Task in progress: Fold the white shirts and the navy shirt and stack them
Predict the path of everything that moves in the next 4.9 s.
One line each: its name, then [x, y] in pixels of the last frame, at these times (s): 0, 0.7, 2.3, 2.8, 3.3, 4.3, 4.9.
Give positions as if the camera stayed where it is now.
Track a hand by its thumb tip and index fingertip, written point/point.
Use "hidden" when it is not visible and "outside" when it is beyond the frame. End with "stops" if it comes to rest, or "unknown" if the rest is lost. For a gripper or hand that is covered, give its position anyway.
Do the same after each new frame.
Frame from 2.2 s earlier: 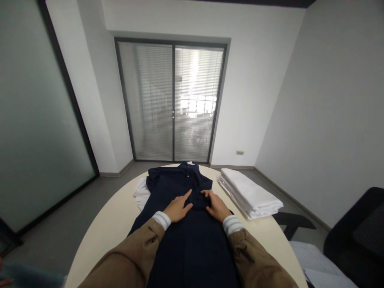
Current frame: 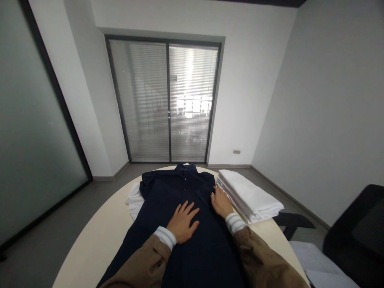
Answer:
navy shirt: [179, 220] [183, 224] [182, 221] [182, 224] [181, 226] [182, 226] [182, 229]
left hand: [199, 223]/[200, 210] [197, 216]/[196, 204] [138, 175]/[139, 178] unknown
right hand: [212, 194]/[213, 188] [217, 198]/[215, 187] [189, 269]/[175, 226] [174, 237]/[171, 216] [170, 243]/[167, 218] [191, 209]/[189, 200] [191, 203]/[190, 199]

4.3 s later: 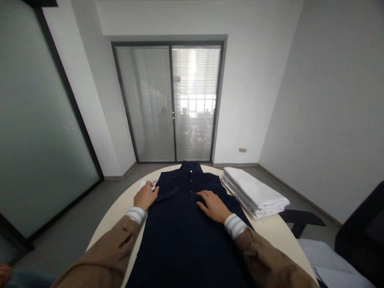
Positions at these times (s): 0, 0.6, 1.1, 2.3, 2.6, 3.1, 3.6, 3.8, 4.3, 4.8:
navy shirt: [189, 220] [189, 222] [191, 216] [194, 216] [196, 218] [201, 218] [203, 222] stops
left hand: [158, 187]/[153, 187] [169, 196]/[167, 193] [178, 214]/[178, 205] [193, 253]/[203, 250] [203, 241]/[206, 243] [211, 259]/[216, 251] outside/[224, 265] outside/[216, 263] outside/[215, 277] [208, 253]/[213, 239]
right hand: [198, 203]/[196, 195] [197, 198]/[196, 195] [176, 187]/[177, 183] [184, 192]/[185, 179] [188, 188]/[187, 182] [192, 196]/[190, 189] [197, 215]/[193, 203] [206, 223]/[201, 203] [225, 214]/[224, 204] [227, 205]/[226, 193]

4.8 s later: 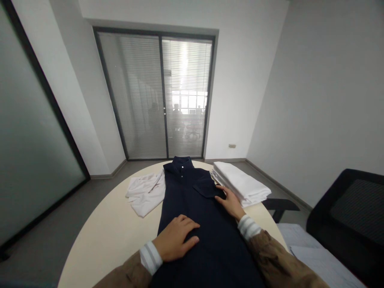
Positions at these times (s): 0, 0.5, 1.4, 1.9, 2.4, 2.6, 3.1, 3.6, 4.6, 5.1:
navy shirt: [193, 213] [191, 216] [187, 206] [184, 201] [184, 201] [183, 199] [182, 198] [184, 206] [193, 214] [191, 213]
left hand: [197, 241]/[202, 229] [191, 198]/[189, 189] [192, 211]/[198, 205] [195, 211]/[198, 211] [198, 216]/[205, 215] [196, 217]/[207, 212] [190, 212]/[193, 210] [204, 232]/[211, 230] [206, 279]/[218, 258] outside/[202, 260]
right hand: [216, 196]/[215, 185] [203, 201]/[191, 187] [197, 175]/[193, 175] [191, 180]/[186, 167] [192, 176]/[190, 175] [194, 170]/[193, 171] [186, 179]/[183, 171] [202, 192]/[204, 194] [208, 197]/[205, 196] [204, 207]/[203, 203]

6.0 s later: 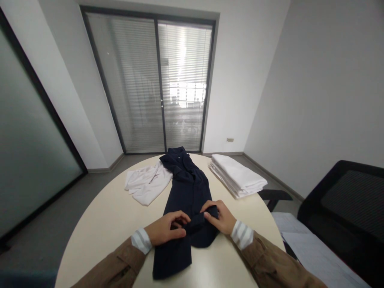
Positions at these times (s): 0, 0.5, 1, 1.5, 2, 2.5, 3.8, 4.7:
navy shirt: [188, 202] [189, 204] [188, 196] [189, 202] [190, 206] [189, 207] [185, 199] [185, 194]
left hand: [188, 234]/[190, 224] [189, 238]/[188, 231] [181, 220]/[182, 216] [186, 235]/[185, 242] [190, 255]/[199, 219] outside/[212, 272] [168, 168]/[168, 165] [174, 158]/[171, 157]
right hand: [204, 214]/[201, 214] [216, 203]/[202, 215] [202, 234]/[192, 213] [211, 226]/[195, 206] [219, 227]/[211, 241] [201, 220]/[195, 211] [194, 186]/[192, 181] unknown

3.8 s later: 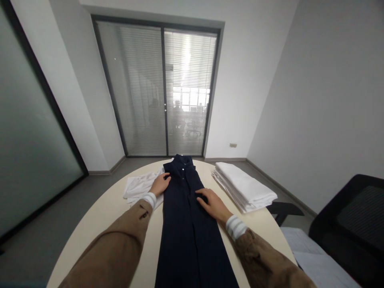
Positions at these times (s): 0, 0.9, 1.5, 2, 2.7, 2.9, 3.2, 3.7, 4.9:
navy shirt: [188, 213] [187, 207] [190, 221] [193, 243] [195, 231] [200, 246] [200, 254] [198, 246] [194, 237]
left hand: [170, 176]/[170, 174] [176, 166]/[174, 165] [176, 186]/[173, 172] [181, 234]/[180, 204] [182, 205]/[181, 194] [179, 239]/[183, 219] [175, 285]/[183, 268] [172, 200]/[170, 198] [177, 197]/[170, 184]

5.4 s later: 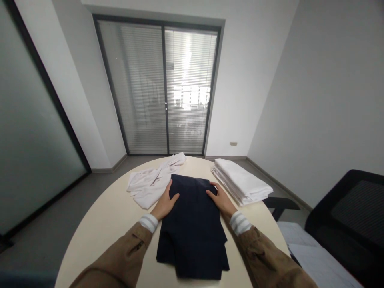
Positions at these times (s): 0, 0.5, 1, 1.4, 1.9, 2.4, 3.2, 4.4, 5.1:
navy shirt: [194, 220] [193, 224] [195, 214] [196, 206] [197, 207] [196, 207] [195, 203] stops
left hand: [178, 193]/[171, 180] [175, 212]/[176, 194] [180, 203]/[178, 188] [185, 219]/[185, 202] [186, 217]/[182, 194] [186, 216]/[182, 200] [180, 209]/[181, 189] [179, 201]/[179, 196] [177, 205]/[185, 199]
right hand: [207, 191]/[209, 183] [208, 207]/[203, 193] [207, 198]/[208, 184] [206, 200]/[205, 193] [211, 204]/[208, 190] [213, 229]/[203, 207] [206, 208]/[205, 188] [206, 207]/[205, 193] [210, 209]/[208, 191]

